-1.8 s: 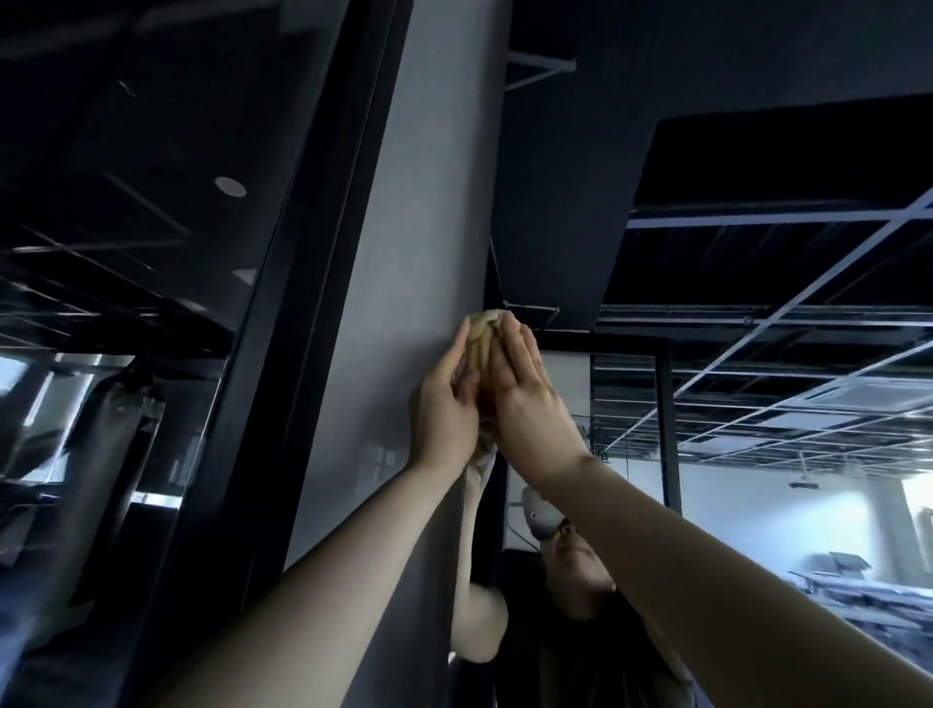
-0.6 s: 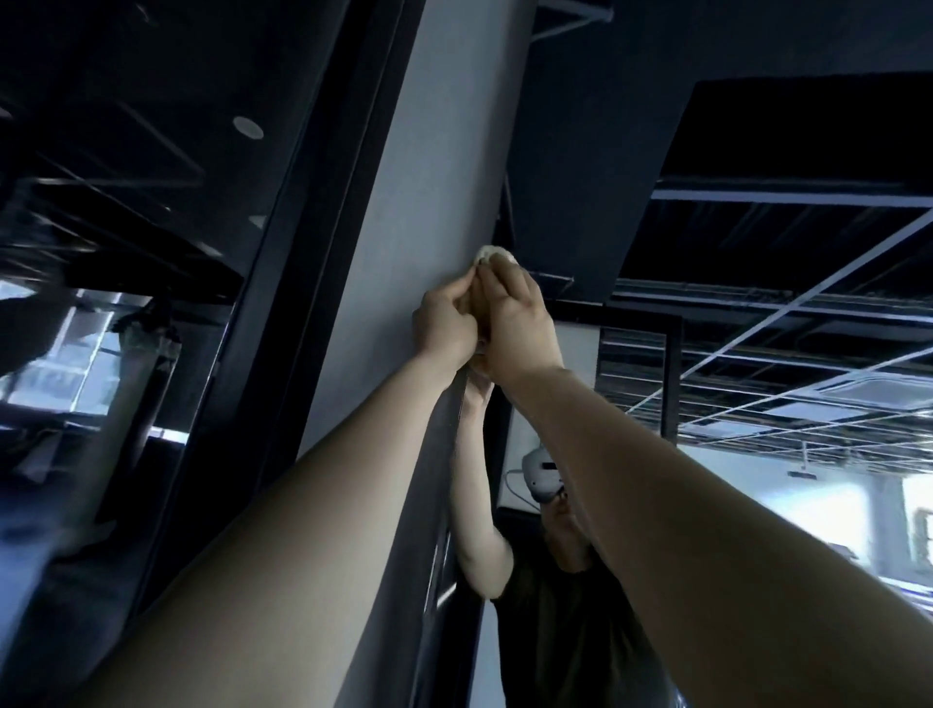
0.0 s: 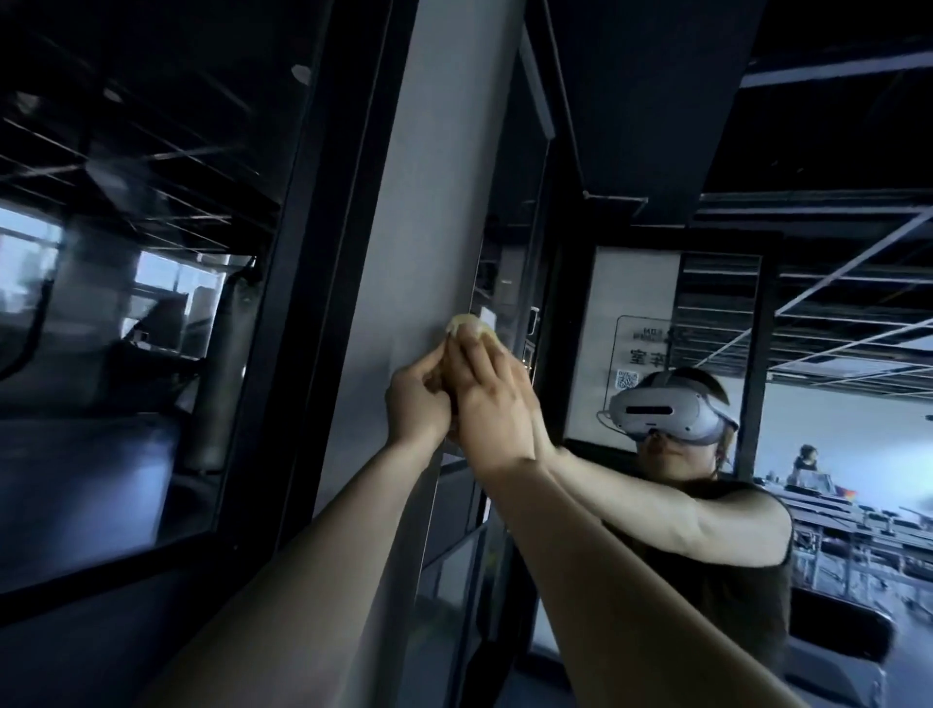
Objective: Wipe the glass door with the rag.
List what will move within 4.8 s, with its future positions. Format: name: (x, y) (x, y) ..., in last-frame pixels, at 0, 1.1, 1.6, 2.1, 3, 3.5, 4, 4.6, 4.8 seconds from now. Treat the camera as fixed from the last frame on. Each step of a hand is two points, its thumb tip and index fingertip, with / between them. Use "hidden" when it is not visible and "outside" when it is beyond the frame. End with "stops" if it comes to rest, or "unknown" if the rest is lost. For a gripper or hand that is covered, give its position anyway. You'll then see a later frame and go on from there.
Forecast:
yellow cleaning rag: (459, 339) (415, 571) outside outside hidden hidden outside outside outside
left hand: (445, 379)/(455, 337) (401, 604)/(409, 577) outside outside unknown
right hand: (449, 419)/(457, 348) (417, 630)/(406, 576) outside outside unknown

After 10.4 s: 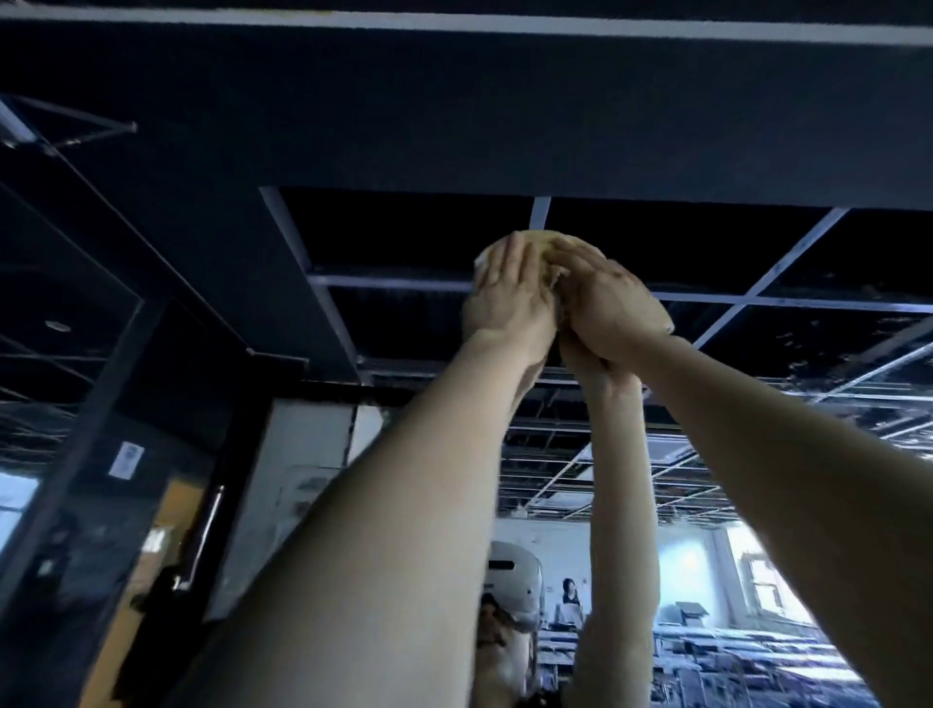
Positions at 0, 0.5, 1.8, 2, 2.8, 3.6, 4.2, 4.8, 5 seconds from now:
yellow cleaning rag: (554, 277) (548, 356) (652, 462) (655, 384) (734, 296) (842, 358) (806, 236) (818, 234) (844, 281)
left hand: (541, 272)/(526, 232) (503, 346)/(529, 299) (658, 512)/(601, 445) (648, 403)/(621, 343) (731, 301)/(718, 255) (833, 360)/(819, 311) (749, 303)/(729, 278) (742, 324)/(725, 283) (756, 332)/(741, 291)
right hand: (556, 275)/(543, 246) (518, 350)/(545, 313) (689, 521)/(626, 461) (688, 414)/(639, 365) (758, 319)/(731, 270) (851, 387)/(825, 326) (783, 243)/(769, 228) (811, 229)/(790, 215) (835, 291)/(805, 275)

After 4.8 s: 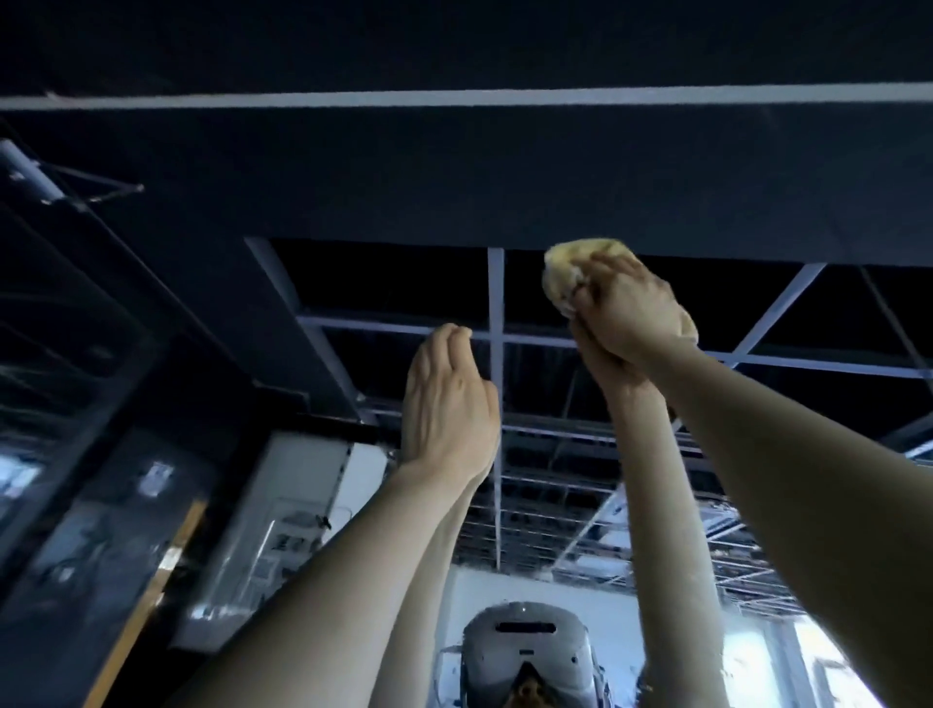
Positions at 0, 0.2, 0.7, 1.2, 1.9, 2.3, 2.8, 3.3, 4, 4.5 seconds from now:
yellow cleaning rag: (598, 285) (589, 334) (731, 353) (756, 346) (854, 373) (932, 529) outside (541, 493) (566, 548) (692, 534)
left hand: (468, 373)/(460, 331) (480, 383)/(471, 340) (574, 439)/(563, 399) (699, 414)/(682, 367) (730, 420)/(682, 391) (780, 551)/(771, 461) outside (498, 502)/(528, 446) (553, 595)/(542, 513) (704, 573)/(666, 493)
right hand: (579, 280)/(577, 265) (566, 344)/(563, 326) (720, 367)/(704, 334) (743, 363)/(715, 322) (859, 398)/(809, 360) (908, 564)/(884, 453) outside (527, 555)/(529, 477) (601, 620)/(561, 538) (770, 600)/(694, 517)

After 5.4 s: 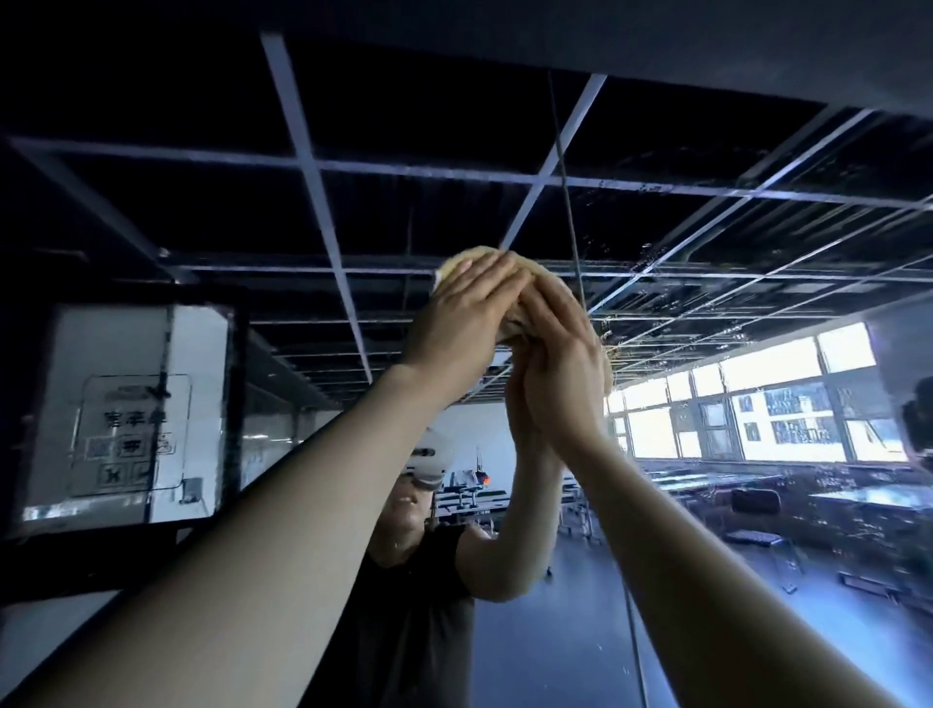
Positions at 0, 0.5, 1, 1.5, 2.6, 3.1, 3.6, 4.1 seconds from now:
yellow cleaning rag: (518, 304) (447, 387) (118, 324) (62, 378) outside outside outside outside
left hand: (490, 301)/(523, 252) (413, 360)/(476, 343) (86, 321)/(137, 271) (66, 431)/outside outside outside outside outside
right hand: (532, 333)/(521, 281) (430, 422)/(464, 365) (98, 368)/(127, 285) (81, 404)/(39, 368) outside outside outside outside

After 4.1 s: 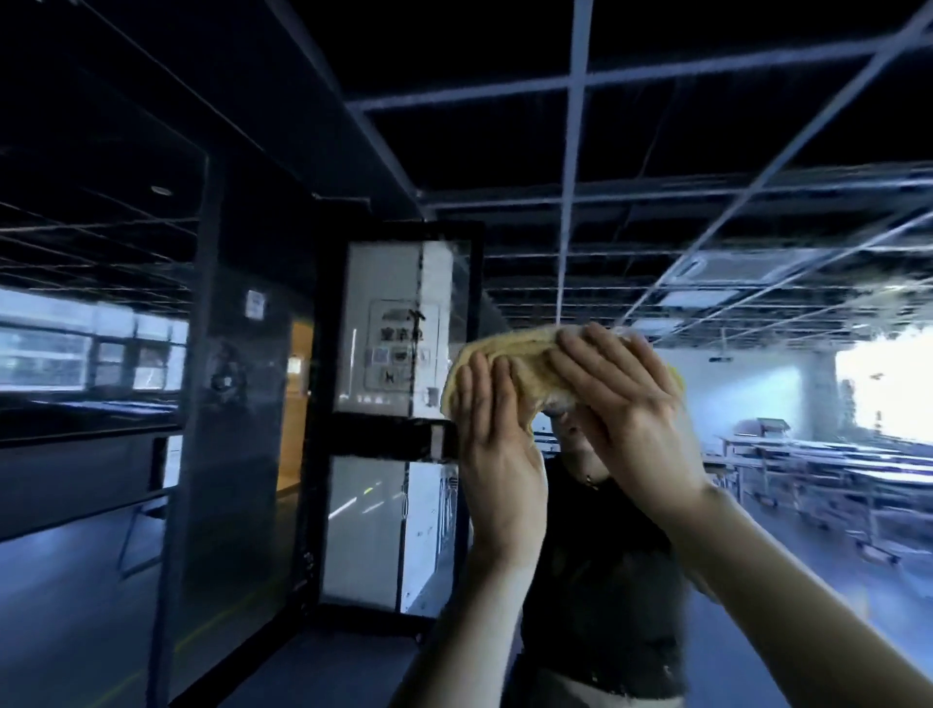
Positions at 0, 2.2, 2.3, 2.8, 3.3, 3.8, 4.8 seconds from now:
yellow cleaning rag: (542, 371) (584, 405) (590, 460) (669, 374) (811, 338) (865, 509) outside
left hand: (520, 400)/(501, 358) (537, 443)/(548, 389) (548, 499)/(557, 448) (481, 430)/(489, 394) (628, 416)/(633, 388) (712, 514)/(754, 458) (829, 466)/(835, 422)
right hand: (575, 385)/(557, 344) (597, 442)/(586, 401) (594, 507)/(596, 450) (645, 380)/(645, 314) (760, 353)/(757, 290) (801, 525)/(779, 474) outside

